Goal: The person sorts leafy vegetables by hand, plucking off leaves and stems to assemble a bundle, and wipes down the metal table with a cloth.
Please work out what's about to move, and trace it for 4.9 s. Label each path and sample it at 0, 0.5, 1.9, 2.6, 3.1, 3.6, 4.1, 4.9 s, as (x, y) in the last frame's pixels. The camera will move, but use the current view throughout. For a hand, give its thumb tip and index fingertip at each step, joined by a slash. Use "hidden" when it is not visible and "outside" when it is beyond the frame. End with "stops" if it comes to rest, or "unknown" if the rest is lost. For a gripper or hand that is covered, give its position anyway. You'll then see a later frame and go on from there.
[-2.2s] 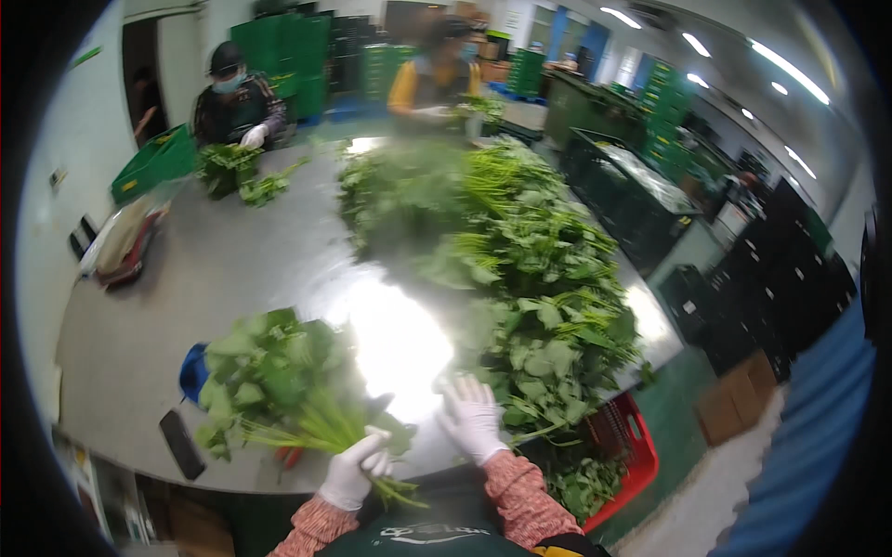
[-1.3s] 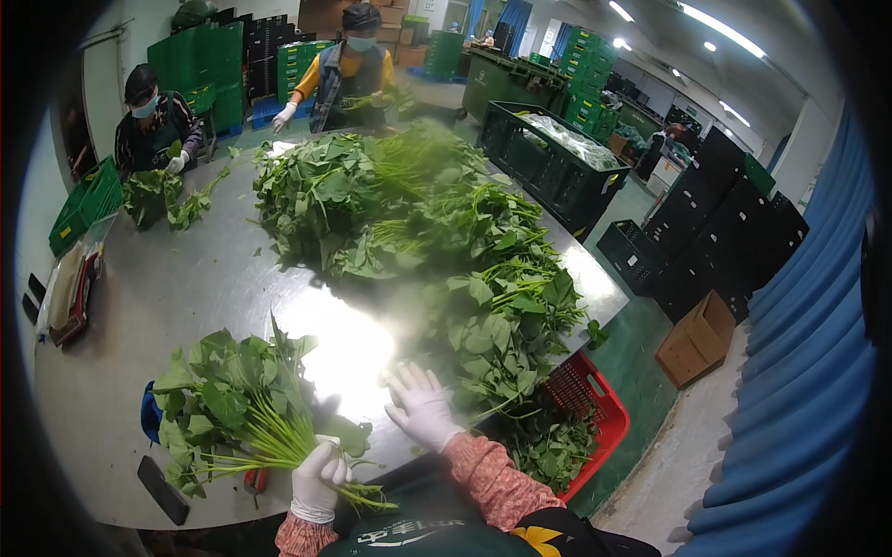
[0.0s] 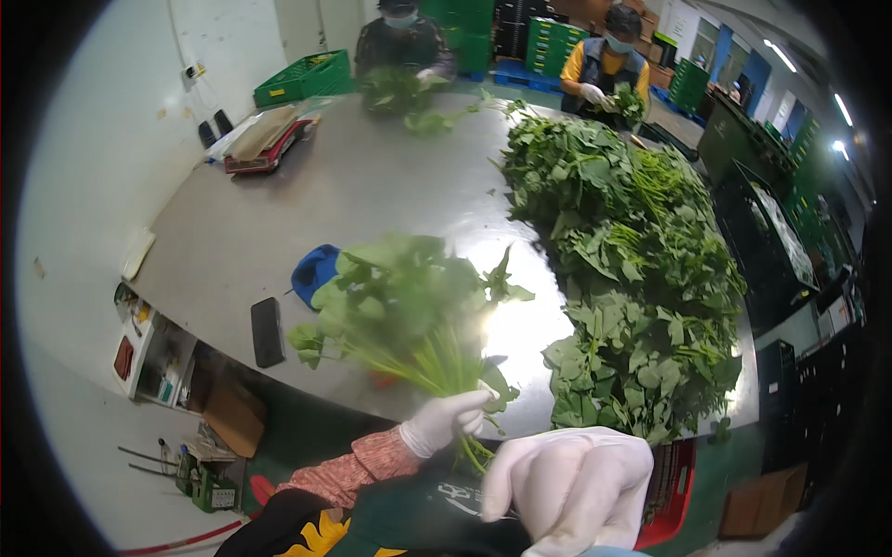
large bundle of leafy green stems: (411, 323) (414, 321) (434, 330) (322, 301) (282, 296) (406, 357) (236, 308) (213, 315)
red-handled snips: (382, 376) (382, 376) (382, 376) (382, 376) (382, 376) (346, 355) (308, 331) (289, 332)
loose green leaf: hidden hidden (502, 389) (518, 347) (489, 302) hidden hidden hidden
left hand: (486, 395)/(493, 401) (481, 392)/(491, 398) (480, 385)/(490, 391) (379, 363)/(394, 362) (358, 365)/(355, 357) (370, 373)/(372, 370) (304, 366)/(300, 362) (287, 363)/(281, 361)
right hand: outside/(567, 544) (640, 547)/(608, 545) (592, 488)/(602, 472) (491, 393)/(510, 355) (507, 324)/(499, 310) (481, 391)/(471, 376) (418, 306)/(418, 303) (371, 423)/(365, 385)

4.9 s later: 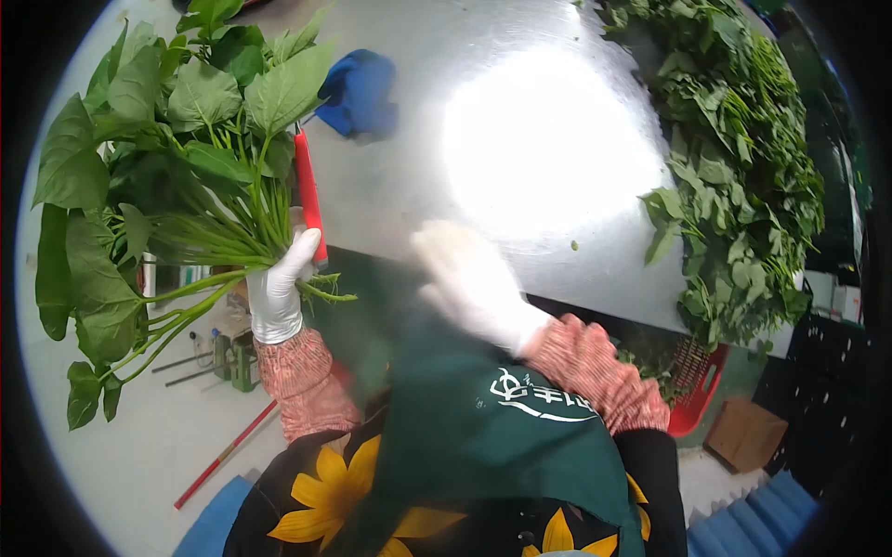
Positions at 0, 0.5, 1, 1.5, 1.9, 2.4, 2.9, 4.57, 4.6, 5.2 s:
large bundle of leafy green stems: (188, 195) (190, 203) (169, 242) (185, 208) (161, 226) (167, 246) (241, 169) (347, 78) (352, 74) (705, 69)
red-handled snips: (307, 184) (305, 191) (263, 210) (271, 191) (260, 204) (244, 251) (307, 198) (396, 143) (401, 140) (426, 165)
blue cloth: (357, 95) (357, 95) (357, 95) (583, 103) (683, 317) (589, 206) (692, 407) (269, 187) stops
left hand: (309, 229)/(300, 226) (313, 241)/(307, 245) (284, 270)/(279, 249) (282, 251)/(282, 233) (276, 254)/(274, 234) (252, 290)/(266, 270) (314, 260)/(321, 230) (396, 170)/(389, 170) (401, 168)/(393, 168) (670, 251)/(674, 225)
right hand: (431, 292)/(425, 241) (628, 288)/(651, 259) (351, 151)/(340, 81) (558, 125)/(553, 99) (691, 332)/(697, 296) (568, 244)/(567, 214) (704, 396)/(709, 370) unknown

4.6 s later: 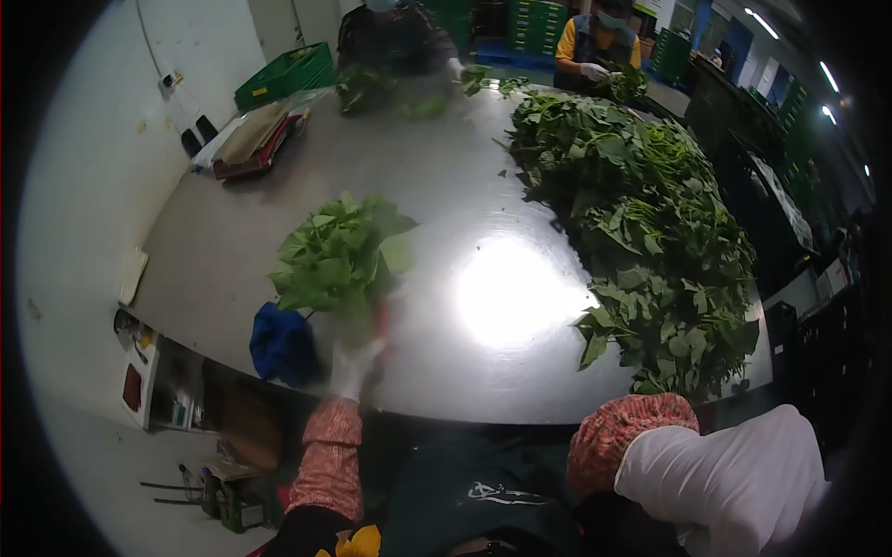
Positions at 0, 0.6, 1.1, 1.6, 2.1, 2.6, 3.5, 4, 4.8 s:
large bundle of leafy green stems: (341, 265) (573, 219) (437, 270) (405, 283) (404, 291) (352, 279) (454, 306) (436, 276) (443, 273)
red-handled snips: (382, 317) (401, 337) stops
left hand: (383, 339)/(378, 339) (575, 356)/(580, 337) (498, 369)/(506, 363) (379, 346)/(366, 327) (392, 350)/(367, 347) (416, 327)/(398, 325) (470, 358)/(484, 360) (469, 347)/(479, 355) (470, 338)/(484, 340)

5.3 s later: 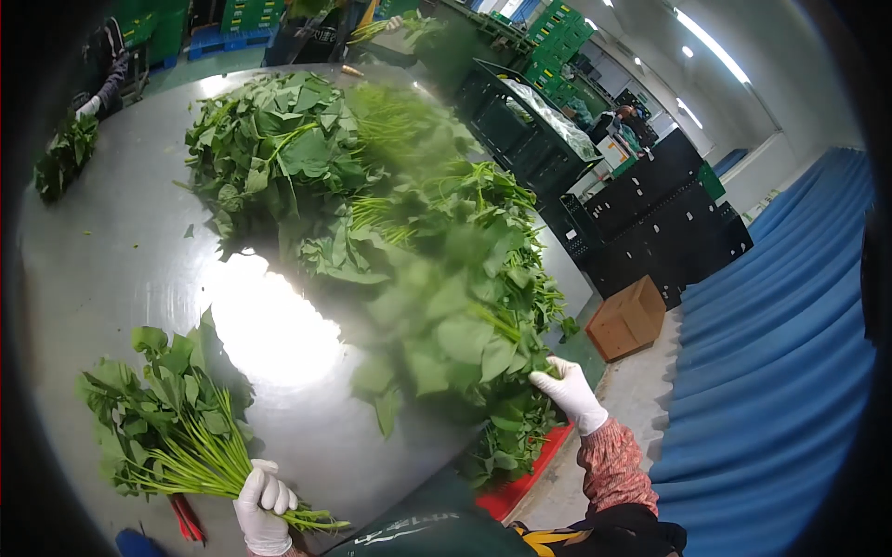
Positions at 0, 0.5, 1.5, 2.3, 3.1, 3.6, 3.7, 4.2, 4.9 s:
large bundle of leafy green stems: (178, 425) (184, 484) (211, 505) (206, 475) (191, 469) (228, 457) (226, 462) (238, 466) (222, 449)
small handful of leafy stems: (481, 317) (327, 340) (327, 357) stops
leafy sprig: hidden hidden (281, 394) (254, 415) hidden hidden hidden hidden hidden
leafy stem offcut: hidden hidden hidden (353, 423) (524, 480) hidden hidden hidden hidden
left hand: (255, 469)/(270, 471) (266, 507)/(286, 502) (297, 487)/(309, 479) (308, 496)/(314, 488) (262, 470)/(266, 458) (321, 477)/(328, 457) (336, 480)/(339, 459) (340, 484)/(354, 479) (353, 482)/(360, 477)
right hand: (531, 377)/(532, 365) (363, 407)/(390, 353) (364, 453)/(365, 442) (336, 502)/(335, 493) (438, 455)/(438, 452) (421, 444)/(404, 433) (390, 454)/(376, 440) (349, 428)/(350, 416) (342, 469)/(304, 454)

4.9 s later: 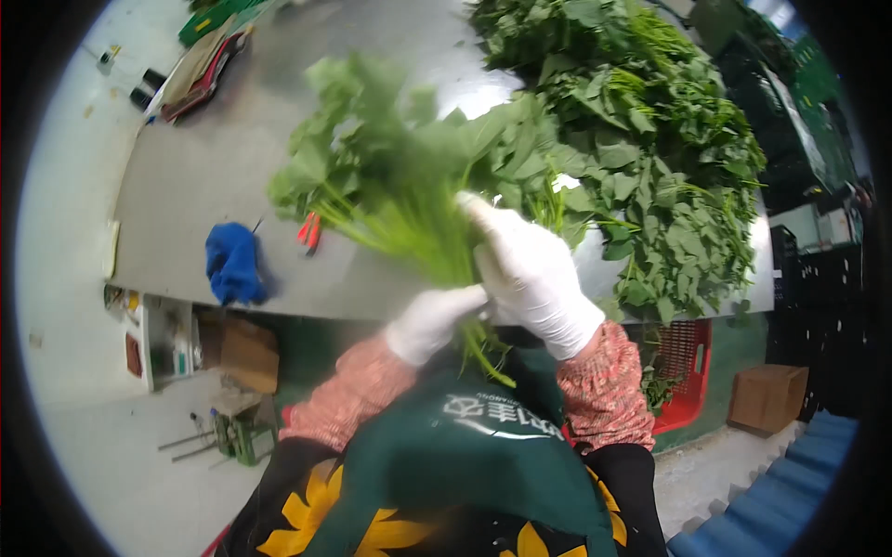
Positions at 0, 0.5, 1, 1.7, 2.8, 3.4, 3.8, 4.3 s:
large bundle of leafy green stems: (390, 188) (417, 193) (425, 186) (396, 194) (442, 206) (369, 170) (322, 176) (329, 188)
leafy sprig: hidden hidden hidden hidden hidden hidden (550, 172) (453, 166)
left hand: (485, 290)/(493, 294) (480, 296)/(485, 295) (476, 288)/(486, 288) (472, 274)/(485, 281) (508, 324)/(514, 309) (428, 226)/(430, 245) (431, 244)/(428, 254) (457, 238)/(461, 226)
right hand: (492, 251)/(472, 205) (489, 306)/(489, 274) (476, 275)/(480, 272) (526, 282)/(525, 249) (548, 107)/(542, 68) (562, 235)/(566, 235) (566, 238)/(577, 227) (512, 267)/(509, 247)

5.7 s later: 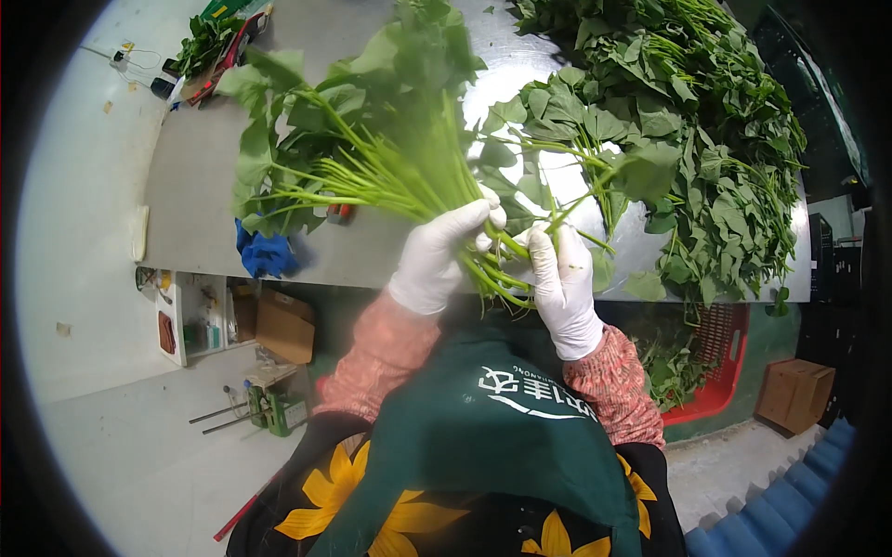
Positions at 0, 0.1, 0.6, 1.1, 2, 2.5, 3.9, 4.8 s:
large bundle of leafy green stems: (369, 146) (361, 140) (373, 149) (404, 165) (406, 170) (397, 177) (370, 190) (373, 170)
leafy sprig: (460, 132) (441, 127) (447, 138) hidden hidden hidden hidden hidden
leafy stem offcut: (620, 181) (652, 170) (623, 182) hidden hidden hidden hidden hidden
left hand: (475, 202)/(488, 197) (458, 188)/(467, 183) (470, 190)/(480, 183) (512, 217)/(515, 208) (516, 213)/(526, 207) (520, 228)/(533, 218) (510, 259)/(505, 262) (489, 230)/(486, 239)
right hand: (540, 237)/(532, 242) (589, 234)/(576, 241) (615, 243)/(625, 240) (512, 261)/(539, 248) (517, 260)/(518, 245) (517, 266)/(523, 266) (557, 237)/(551, 212) (670, 173)/(650, 178)

